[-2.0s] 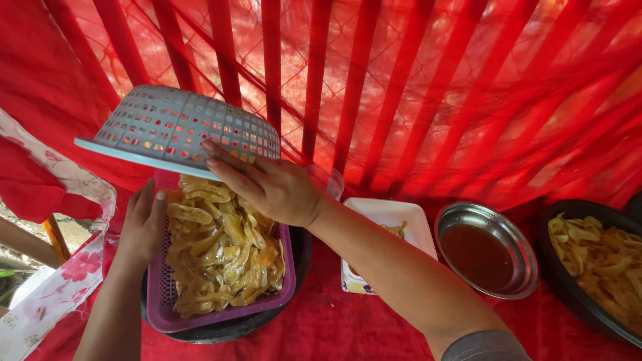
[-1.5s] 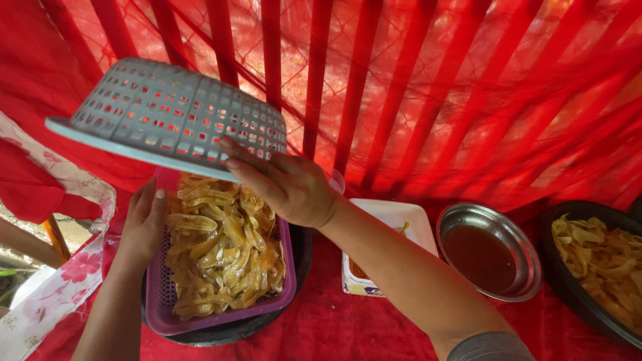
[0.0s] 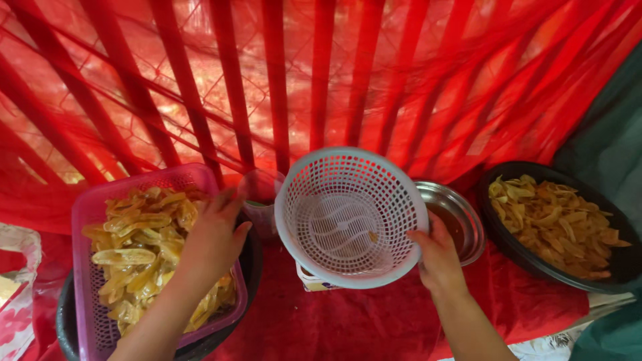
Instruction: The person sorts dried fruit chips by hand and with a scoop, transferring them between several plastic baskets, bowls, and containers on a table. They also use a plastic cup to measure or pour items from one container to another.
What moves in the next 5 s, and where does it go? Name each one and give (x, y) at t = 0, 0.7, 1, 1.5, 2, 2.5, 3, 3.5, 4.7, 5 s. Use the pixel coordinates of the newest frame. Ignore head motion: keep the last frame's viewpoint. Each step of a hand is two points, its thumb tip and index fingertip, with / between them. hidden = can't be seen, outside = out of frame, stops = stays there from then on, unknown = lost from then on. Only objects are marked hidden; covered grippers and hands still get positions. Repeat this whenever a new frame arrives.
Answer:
clear plastic cup: (261, 201) (257, 180) (259, 145) (392, 99) (500, 236) (437, 215) (438, 216) (439, 215) (441, 222) (444, 227)
stainless steel bowl: (451, 221) (451, 221) (447, 222) (463, 196) (546, 180) (535, 176) (521, 165) (523, 160) (484, 182) (499, 190)
left hand: (247, 225)/(242, 190) (242, 200)/(246, 197) (235, 166)/(235, 162) (347, 131)/(352, 122) (475, 281)/(482, 259) (420, 242)/(422, 224) (418, 242)/(421, 224) (418, 243)/(422, 225) (427, 247)/(429, 236) (431, 252)/(435, 242)
right hand: (412, 230)/(416, 208) (469, 254)/(484, 255) (457, 254)/(455, 249) (484, 224)/(482, 215) (586, 207)/(583, 200) (577, 205)/(575, 197) (560, 194)/(563, 181) (562, 191)/(573, 174) (521, 222)/(542, 201) (539, 234)/(565, 215)

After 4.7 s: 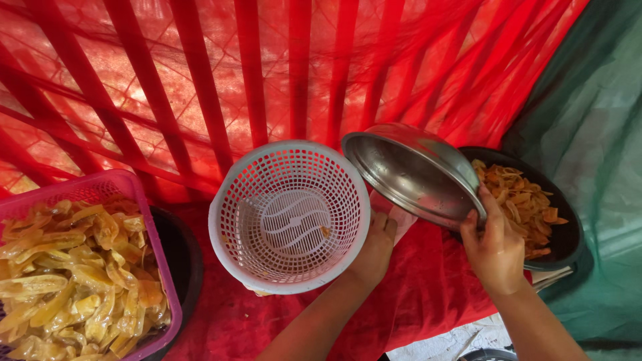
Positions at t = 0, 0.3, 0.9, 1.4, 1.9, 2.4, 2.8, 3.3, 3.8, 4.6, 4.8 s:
round pale grey plastic colander: (290, 218) (290, 218) (290, 218) (290, 218) (290, 218) (283, 220) (384, 161) (398, 195) (398, 200) (387, 207) (390, 206)
clear plastic cup: (394, 214) (397, 218) (402, 224) (421, 234) (340, 144) (149, 142) (185, 165) (203, 196) (199, 201) stops
stainless steel bowl: (413, 175) (433, 183) (449, 202) (500, 173) (405, 203) (369, 229) (369, 229) (369, 229) hidden hidden hidden
white square cracker tub: (261, 292) (261, 292) (261, 292) (261, 292) (261, 292) (261, 292) (261, 292) (261, 292) (290, 238) (439, 150) (435, 151)
green plastic scoop: hidden hidden hidden hidden (342, 184) (166, 165) (194, 181) hidden hidden (203, 204) (203, 204)
batch of syrup-coated chips: hidden hidden hidden hidden hidden hidden (286, 245) (286, 245) (288, 245) (430, 156) (412, 175)
left hand: (382, 240)/(384, 228) (387, 244)/(390, 234) (393, 254)/(399, 246) (409, 270)/(418, 258) (328, 176)/(333, 168) (153, 151)/(152, 148) (187, 175)/(189, 175) (202, 213)/(197, 212) (253, 254)/(236, 234) (350, 219)/(334, 209) (353, 220)/(341, 204)
right hand: (470, 209)/(489, 188) (488, 220)/(511, 200) (498, 236)/(525, 223) (527, 219)/(537, 208) (425, 219)/(427, 211) (348, 197)/(353, 180) (449, 186)/(445, 160) (436, 214)/(451, 207) (330, 239)/(331, 231) (451, 185)/(464, 151) (441, 195)/(440, 169)

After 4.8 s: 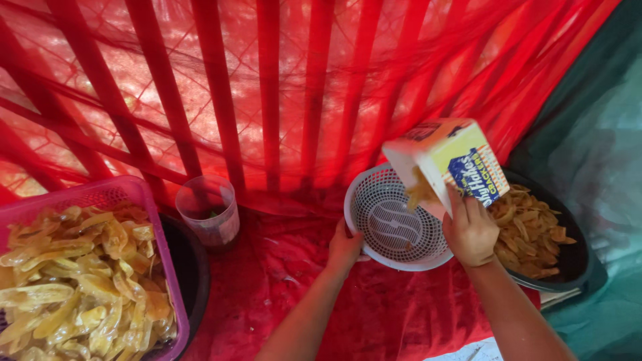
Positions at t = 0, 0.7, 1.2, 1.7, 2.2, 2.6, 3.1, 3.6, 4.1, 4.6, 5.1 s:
round pale grey plastic colander: (397, 219) (401, 223) (405, 221) (400, 220) (408, 206) stops
white square cracker tub: (446, 166) (439, 173) (450, 178) (451, 172) (341, 203) (299, 225) stops
batch of syrup-coated chips: (421, 189) (390, 227) stops
handful of fruit chips: hidden hidden hidden hidden hidden hidden hidden hidden hidden (498, 241) (533, 211)
left hand: (360, 233)/(348, 216) (364, 233)/(356, 225) (366, 233)/(359, 226) (363, 233)/(357, 225) (246, 236)/(248, 218) (262, 242)/(249, 225) (257, 243)/(249, 224) stops
right hand: (450, 209)/(450, 183) (460, 220)/(445, 203) (472, 223)/(458, 210) (475, 211)/(479, 189) (387, 223)/(396, 197) (403, 224)/(407, 208) (491, 226)/(509, 225) (476, 241)/(485, 223) (485, 244)/(489, 228) (487, 233)/(498, 228) (532, 208)/(531, 205)

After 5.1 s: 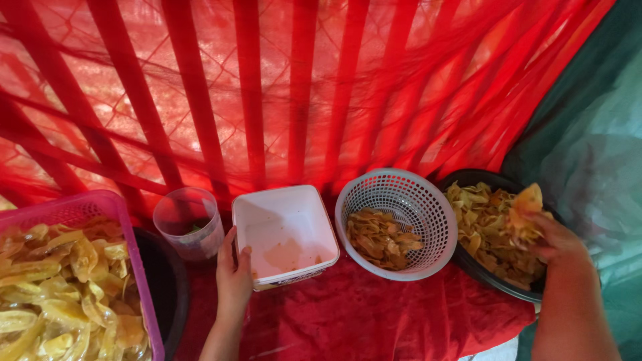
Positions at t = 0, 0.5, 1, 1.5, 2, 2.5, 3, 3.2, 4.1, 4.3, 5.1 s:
handful of fruit chips: (525, 215) (308, 216) (276, 245) (276, 245) (276, 245) (276, 245) (276, 245) (276, 245) hidden hidden hidden
handful of fruit chips: hidden hidden hidden hidden hidden hidden (520, 254) (530, 242) (286, 244) hidden hidden
left hand: (246, 249)/(235, 229) (249, 247)/(240, 227) (241, 250)/(232, 230) (231, 247)/(223, 227) (237, 250)/(229, 231) stops
right hand: (524, 212)/(523, 208) (294, 226)/(292, 196) (437, 181)/(443, 172) (486, 225)/(512, 224) (486, 222)/(502, 221) (487, 227)/(497, 224) (511, 238)/(512, 233) (530, 232)/(529, 226) (285, 222)/(292, 201) (333, 196)/(333, 181) (471, 256)/(488, 231)

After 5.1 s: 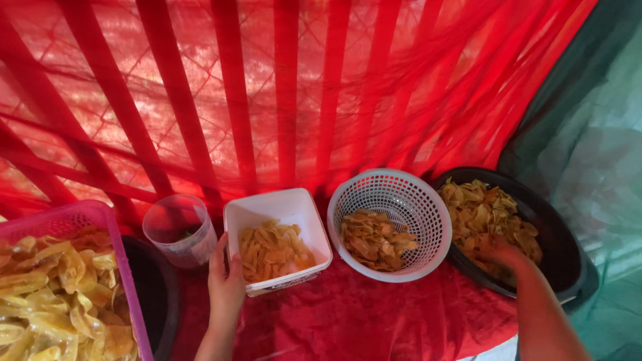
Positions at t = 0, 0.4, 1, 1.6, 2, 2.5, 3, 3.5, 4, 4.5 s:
clear plastic cup: (181, 231) (181, 231) (181, 231) (181, 231) (181, 231) (181, 231) (197, 247) (207, 229) (205, 236) (210, 242)
green plastic scoop: (187, 236) (187, 236) (187, 236) (187, 236) (187, 236) hidden hidden hidden (203, 253) (216, 235)
handful of fruit chips: hidden hidden (488, 248) (472, 197) (288, 227) hidden hidden hidden hidden hidden
left hand: (237, 255)/(227, 236) (237, 256)/(228, 237) (236, 256)/(226, 236) (237, 254)/(227, 234) (241, 256)/(230, 235) (184, 218)/(175, 201) (167, 214)/(166, 215) (185, 220)/(184, 219) (186, 227)/(183, 224) (182, 226)/(181, 226)
right hand: (469, 254)/(485, 228) (469, 253)/(488, 230) (478, 247)/(487, 232) (471, 188)/(467, 176) (281, 232)/(281, 201) (242, 206)/(241, 194) (200, 242)/(201, 239) (194, 243)/(203, 238) (202, 242)/(197, 232) (246, 229)/(247, 234)

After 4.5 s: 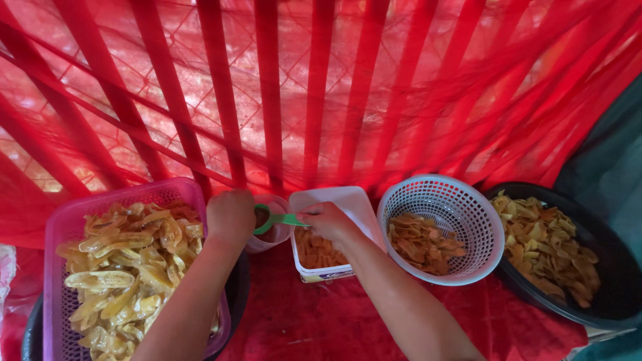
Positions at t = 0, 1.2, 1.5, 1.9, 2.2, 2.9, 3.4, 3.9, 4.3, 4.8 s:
clear plastic cup: (267, 224) (263, 225) (262, 221) (265, 225) (262, 225) (261, 222) (260, 223) (257, 228) (247, 216) (248, 216)
green plastic scoop: (271, 219) (271, 211) (258, 232) (264, 222) (287, 210) (325, 196) (256, 236) (279, 204) (331, 212) (254, 188)
left hand: (244, 207)/(242, 207) (240, 203)/(239, 205) (246, 205)/(243, 203) (243, 204)/(241, 203) (241, 202)/(240, 200) (240, 200)/(238, 200) (243, 203)/(241, 202) (231, 198)/(230, 201) (223, 191)/(221, 193) (219, 174)/(214, 158)
right hand: (298, 217)/(297, 221) (299, 211)/(297, 206) (264, 221)/(264, 220) (282, 213)/(283, 217) (327, 203)/(324, 208) (353, 210)/(354, 203) (266, 225)/(266, 226) (320, 194)/(318, 198) (355, 224)/(352, 217) (284, 191)/(285, 184)

